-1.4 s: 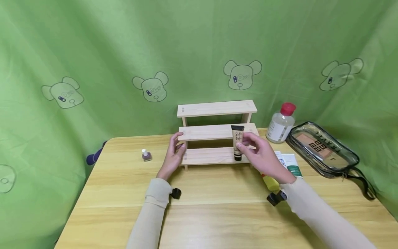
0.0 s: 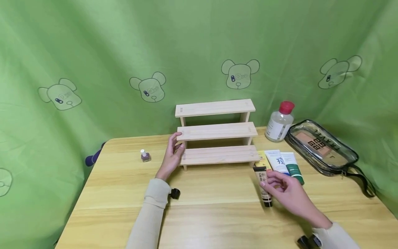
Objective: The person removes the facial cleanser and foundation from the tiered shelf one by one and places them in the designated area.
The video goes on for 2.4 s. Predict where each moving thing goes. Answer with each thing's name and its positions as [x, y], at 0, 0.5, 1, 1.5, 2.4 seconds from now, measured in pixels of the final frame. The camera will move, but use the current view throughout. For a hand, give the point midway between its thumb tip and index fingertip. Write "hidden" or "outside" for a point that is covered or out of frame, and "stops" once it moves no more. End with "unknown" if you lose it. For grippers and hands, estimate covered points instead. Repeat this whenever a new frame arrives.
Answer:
beige foundation tube with black cap: [264, 187] [273, 203] [280, 209] [283, 209] [283, 209]
right hand: [270, 179] [279, 193] [285, 197] [289, 197] [290, 195]

